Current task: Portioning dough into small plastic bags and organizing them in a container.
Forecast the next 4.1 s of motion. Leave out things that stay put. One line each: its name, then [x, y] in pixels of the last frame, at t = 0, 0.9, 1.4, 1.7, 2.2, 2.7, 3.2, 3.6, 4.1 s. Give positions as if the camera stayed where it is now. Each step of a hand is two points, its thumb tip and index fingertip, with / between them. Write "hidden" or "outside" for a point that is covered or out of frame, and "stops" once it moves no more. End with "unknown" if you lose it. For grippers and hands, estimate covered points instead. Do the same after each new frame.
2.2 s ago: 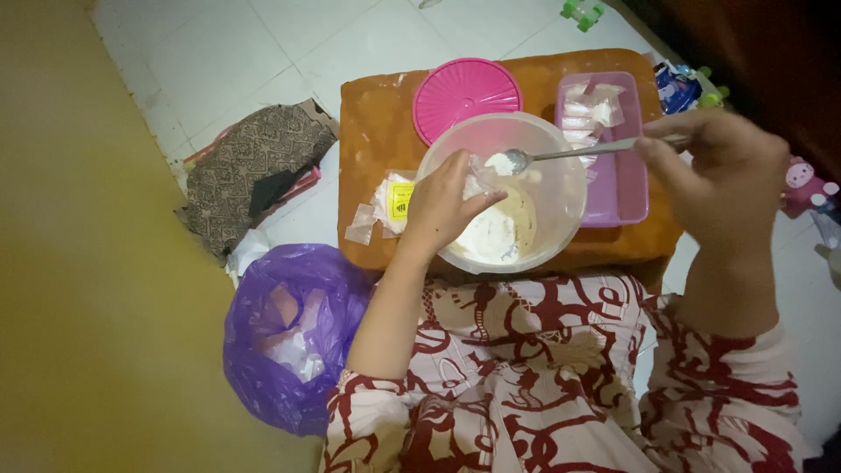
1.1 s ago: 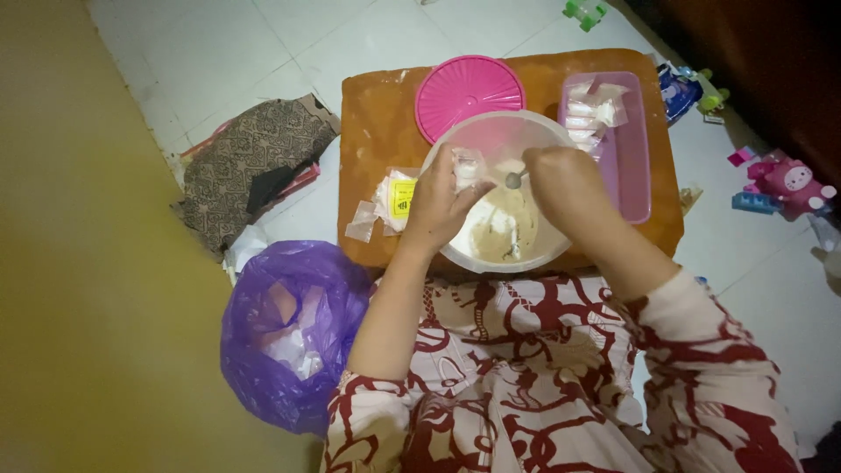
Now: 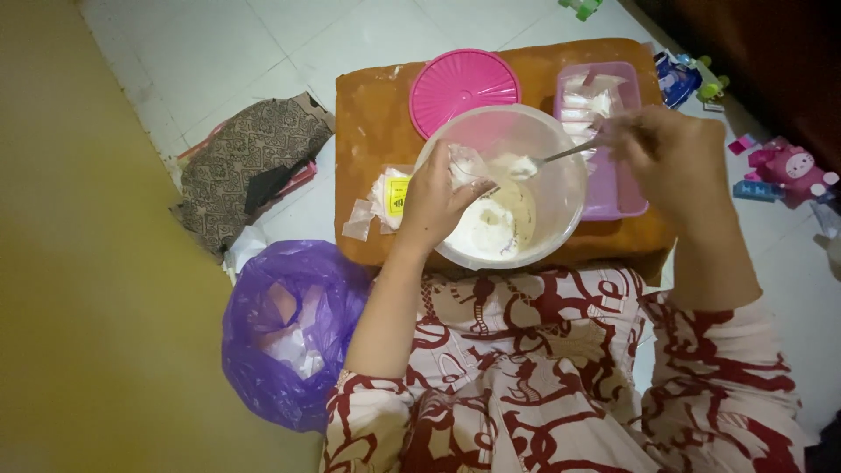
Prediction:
metal spoon: [572, 151] [560, 136] [511, 182] [574, 142] [488, 196] [518, 152] [588, 119] [543, 150] [518, 186]
left hand: [490, 182]/[462, 150] [498, 191]/[469, 163] [496, 182]/[467, 169] [485, 177]/[466, 160] [495, 177]/[463, 165] stops
right hand: [617, 137]/[614, 118] [638, 106]/[631, 90] [559, 199]/[546, 193] [619, 153]/[617, 160] [503, 183]/[502, 183] [555, 137]/[546, 127] [670, 86]/[663, 70] [588, 128]/[576, 124] [568, 212]/[556, 211]

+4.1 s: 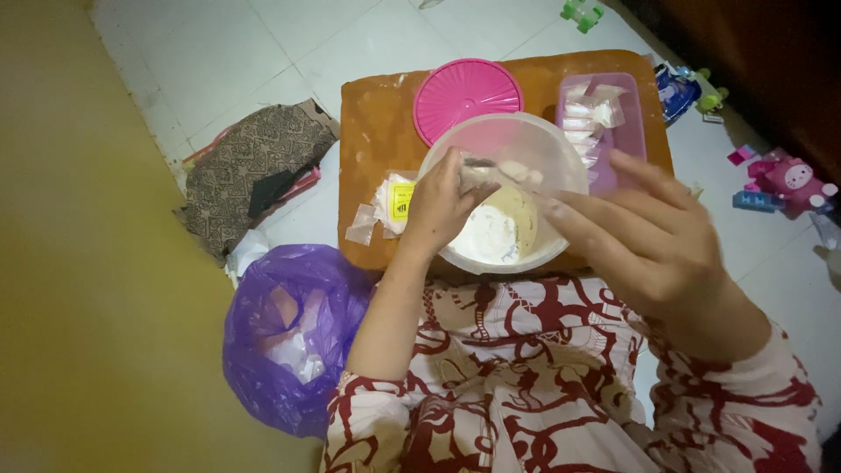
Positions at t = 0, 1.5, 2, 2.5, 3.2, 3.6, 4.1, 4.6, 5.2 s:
metal spoon: [522, 187] [508, 223] stops
small clear plastic bag: [476, 175] [471, 170] [495, 169] [495, 181] [496, 179] [498, 185] [490, 190] [493, 189] [494, 179]
left hand: [503, 186]/[471, 171] [493, 179]/[461, 168] [488, 175]/[478, 169] [480, 174]/[480, 177] [480, 171]/[477, 182] [486, 179]/[483, 184] [491, 192]/[491, 194] [482, 185]/[487, 187] [481, 171]/[484, 175]
right hand: [570, 213]/[559, 212] [484, 172]/[492, 169] [519, 164]/[521, 166] [514, 170]/[520, 170] [512, 179]/[521, 171] [511, 182]/[516, 169] [505, 189]/[510, 176] [515, 182]/[517, 172] [521, 173]/[519, 176]

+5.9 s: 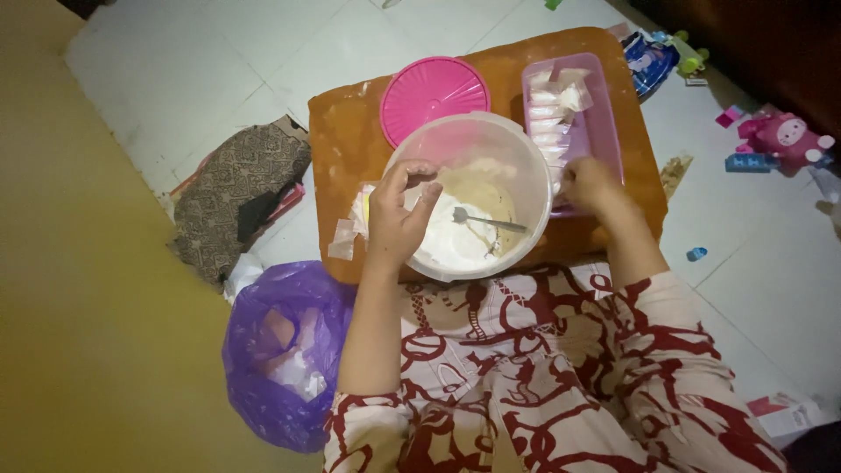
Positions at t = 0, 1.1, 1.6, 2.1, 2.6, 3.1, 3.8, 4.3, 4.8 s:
small clear plastic bag: [343, 239] [343, 239] [341, 238] [331, 225] [456, 175] [466, 170] [470, 178] [474, 178] [463, 174]
left hand: [438, 179]/[434, 172] [362, 182]/[363, 171] [338, 244]/[322, 231] [334, 231]/[325, 231] [438, 186]/[443, 191] [458, 180]/[456, 179] [468, 185]/[466, 187] [472, 188]/[462, 191] [471, 188]/[458, 154]
right hand: [568, 185]/[566, 184] [463, 216]/[466, 202] [464, 214]/[468, 203] [462, 217]/[467, 204] [480, 190]/[478, 162] [479, 189]/[486, 160] [475, 190]/[479, 166] [486, 175]/[485, 174] [504, 182]/[490, 182]

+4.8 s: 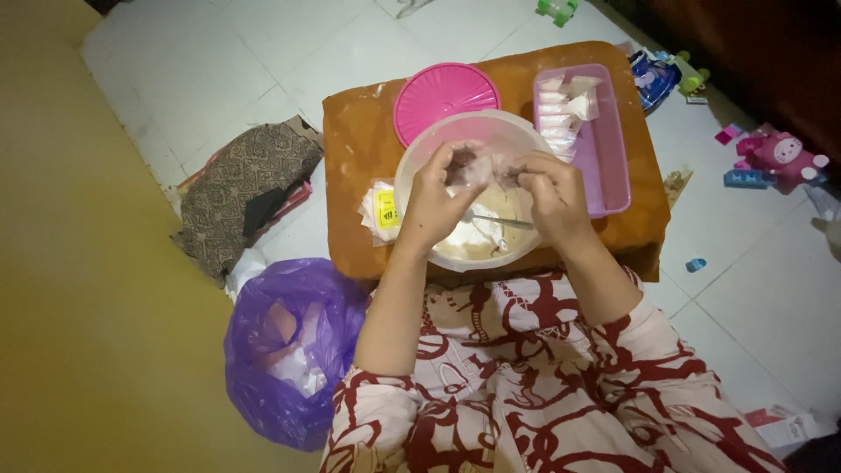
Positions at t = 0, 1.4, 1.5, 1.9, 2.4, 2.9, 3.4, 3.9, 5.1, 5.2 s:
metal spoon: [498, 221] [498, 221] [498, 221] [498, 221] [475, 215] [476, 171] [461, 169] [535, 138] [511, 145] [496, 165]
small clear plastic bag: [481, 168] [493, 183] [492, 179] [426, 156] [411, 149] [414, 147] [419, 146] [458, 156] [469, 171] [469, 171]
left hand: [488, 182]/[476, 149] [499, 195]/[492, 170] [499, 189]/[487, 167] [449, 150]/[438, 151] [431, 140]/[429, 145] [439, 142]/[433, 143] [443, 141]/[435, 141] [485, 165]/[456, 151] [490, 179]/[472, 163] [493, 178]/[474, 162]
right hand: [520, 178]/[506, 178] [515, 170]/[502, 189] [524, 166]/[508, 176] [501, 193]/[498, 182] [515, 228]/[511, 219] [493, 153]/[490, 153] [488, 161]/[480, 151] [585, 118]/[577, 107] [571, 118]/[569, 115] [539, 150]/[535, 154]

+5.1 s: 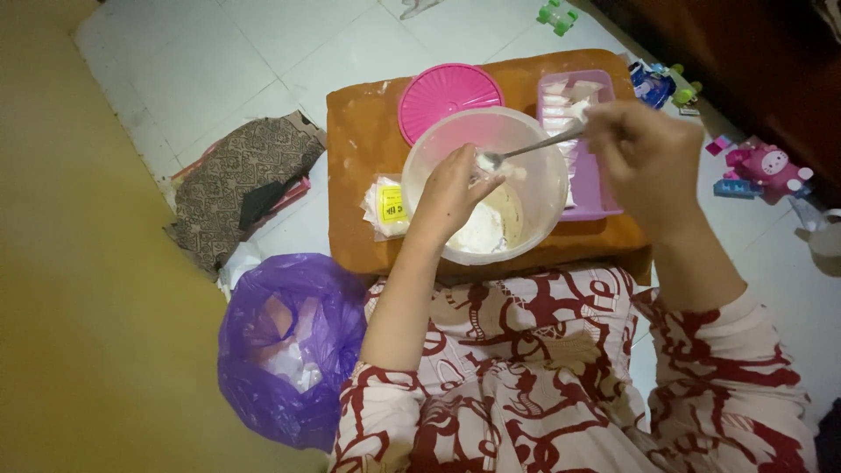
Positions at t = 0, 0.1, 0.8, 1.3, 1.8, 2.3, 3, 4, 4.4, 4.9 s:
metal spoon: [539, 145] [525, 164] [543, 156] [549, 139] [528, 171] [573, 132] [487, 173] [528, 141] [575, 136] [581, 135]
small clear plastic bag: [481, 171] [482, 171] [484, 167] [484, 169] [478, 175] [459, 163] [430, 167] [440, 168] [468, 176] [470, 177]
left hand: [500, 180]/[482, 164] [504, 179]/[485, 162] [503, 175]/[494, 143] [491, 187]/[492, 127] [514, 186]/[485, 164] [489, 160]/[470, 163] [459, 161]/[446, 168] [469, 167]/[444, 165] [486, 187]/[459, 170] [487, 190]/[461, 168]
right hand: [589, 121]/[587, 117] [556, 151]/[552, 156] [587, 153]/[589, 161] [619, 126]/[622, 125] [567, 170]/[566, 178] [652, 133]/[651, 149] [495, 147]/[491, 150] [562, 110]/[558, 107] [618, 107]/[618, 102] [627, 101]/[627, 95]

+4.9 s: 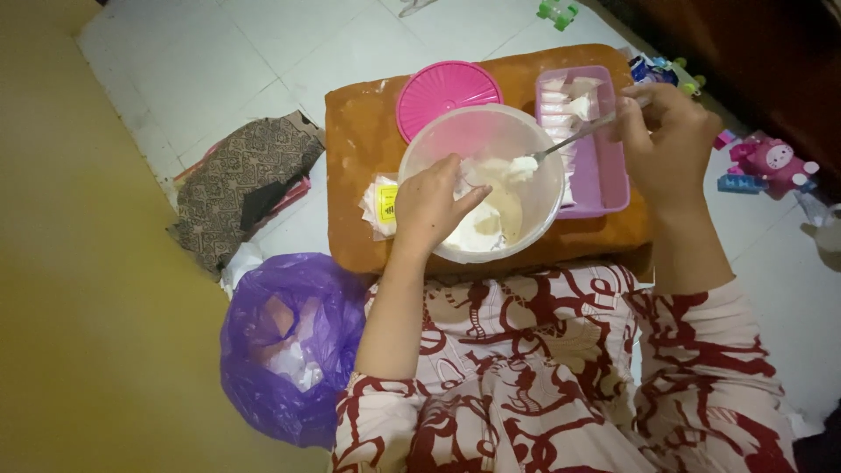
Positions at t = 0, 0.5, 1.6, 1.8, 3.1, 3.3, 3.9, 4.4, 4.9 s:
metal spoon: [578, 135] [570, 126] [531, 152] [504, 166] [523, 155] [560, 147] [576, 133] [517, 158] [489, 197]
small clear plastic bag: [468, 177] [468, 179] [451, 171] [444, 169] [440, 169] [457, 173] [467, 181] [464, 179] [452, 181]
left hand: [485, 190]/[459, 168] [485, 192]/[459, 165] [469, 173]/[449, 153] [465, 169]/[445, 158] [478, 177]/[444, 169] [484, 186]/[451, 171] [487, 194]/[459, 165] [487, 193]/[458, 170] [476, 183]/[451, 176]
right hand: [626, 100]/[626, 93] [627, 83]/[624, 76] [549, 137]/[549, 137] [513, 142]/[519, 150] [565, 111]/[546, 125] [616, 103]/[593, 115] [656, 88]/[633, 98] [566, 120]/[548, 138] [518, 233]/[519, 222]

